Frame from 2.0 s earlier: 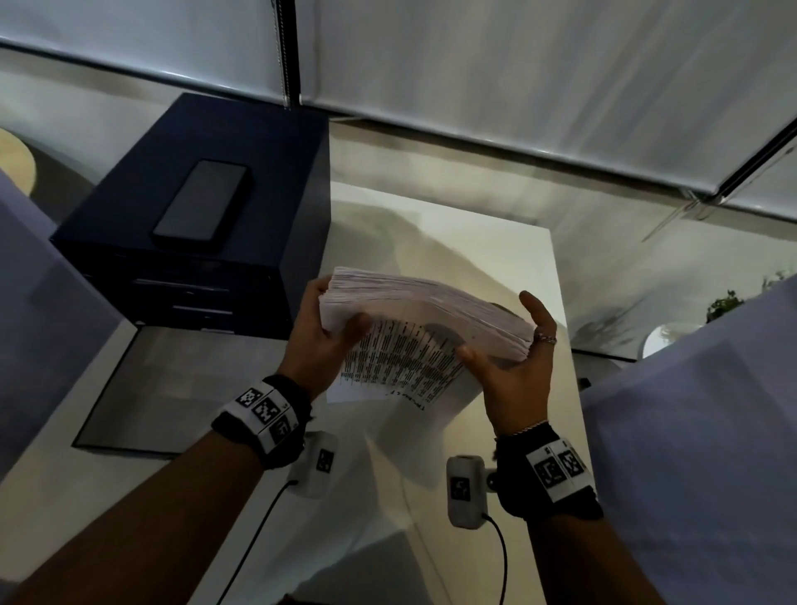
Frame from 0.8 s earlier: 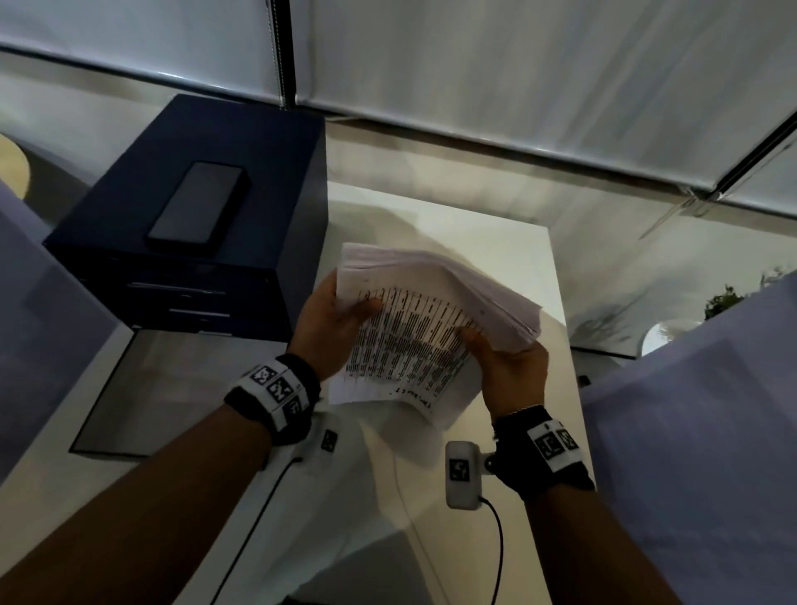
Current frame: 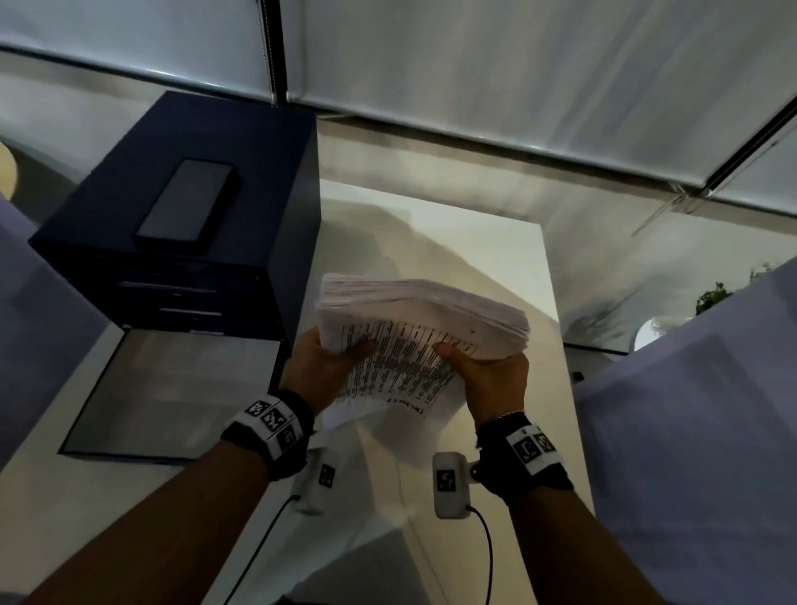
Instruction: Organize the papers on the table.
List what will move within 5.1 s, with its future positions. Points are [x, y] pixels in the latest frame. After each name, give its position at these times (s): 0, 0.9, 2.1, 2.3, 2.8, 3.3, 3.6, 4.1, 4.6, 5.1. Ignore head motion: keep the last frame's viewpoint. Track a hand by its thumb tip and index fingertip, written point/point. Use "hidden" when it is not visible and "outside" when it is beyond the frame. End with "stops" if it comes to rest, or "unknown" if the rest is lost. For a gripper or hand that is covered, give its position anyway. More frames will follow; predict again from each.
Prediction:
stack of printed papers: [411, 349] [411, 350] [407, 342] [410, 337] [409, 334] [418, 334] [378, 418] [383, 401] [406, 346] [406, 344]
left hand: [373, 343]/[363, 323] [370, 366]/[363, 351] [334, 336]/[256, 302] [360, 337]/[347, 336] [347, 346]/[333, 334] [360, 335]/[347, 331] [337, 390]/[323, 397] [341, 384]/[324, 377] [353, 358]/[334, 323] [345, 319]/[332, 289]
right hand: [438, 349]/[467, 319] [428, 380]/[445, 369] [456, 345]/[469, 350] [447, 363]/[458, 364] [434, 377]/[446, 365] [443, 361]/[455, 345] [413, 430]/[429, 412] [424, 407]/[430, 395] [436, 365]/[457, 336] [499, 305]/[489, 290]

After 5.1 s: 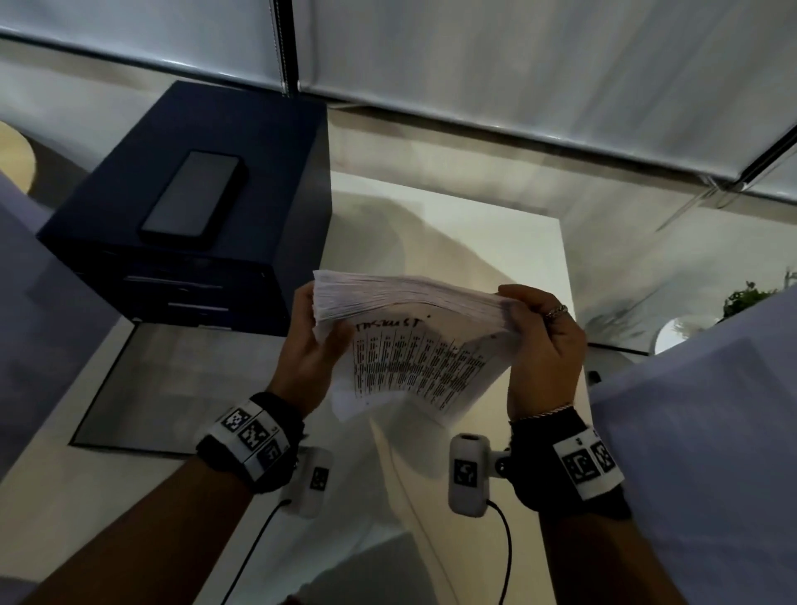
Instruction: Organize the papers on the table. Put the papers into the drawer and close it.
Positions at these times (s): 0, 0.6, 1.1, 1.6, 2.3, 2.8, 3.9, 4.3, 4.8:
stack of printed papers: [415, 347] [417, 341] [417, 347] [385, 419] [388, 424] [389, 424] [198, 420] [202, 378] [213, 367]
left hand: [351, 321]/[339, 287] [355, 283]/[337, 263] [376, 349]/[368, 326] [360, 383]/[346, 395] [338, 392]/[328, 378] [336, 404]/[325, 398] [129, 398]/[126, 409] [148, 334]/[147, 352] [158, 373]/[142, 350]
right hand: [515, 308]/[504, 292] [462, 343]/[497, 310] [432, 373]/[448, 359] [417, 409]/[445, 391] [445, 422]/[442, 410] [435, 422]/[440, 421] [254, 421]/[249, 448] [245, 415]/[243, 429] [247, 399]/[257, 410]

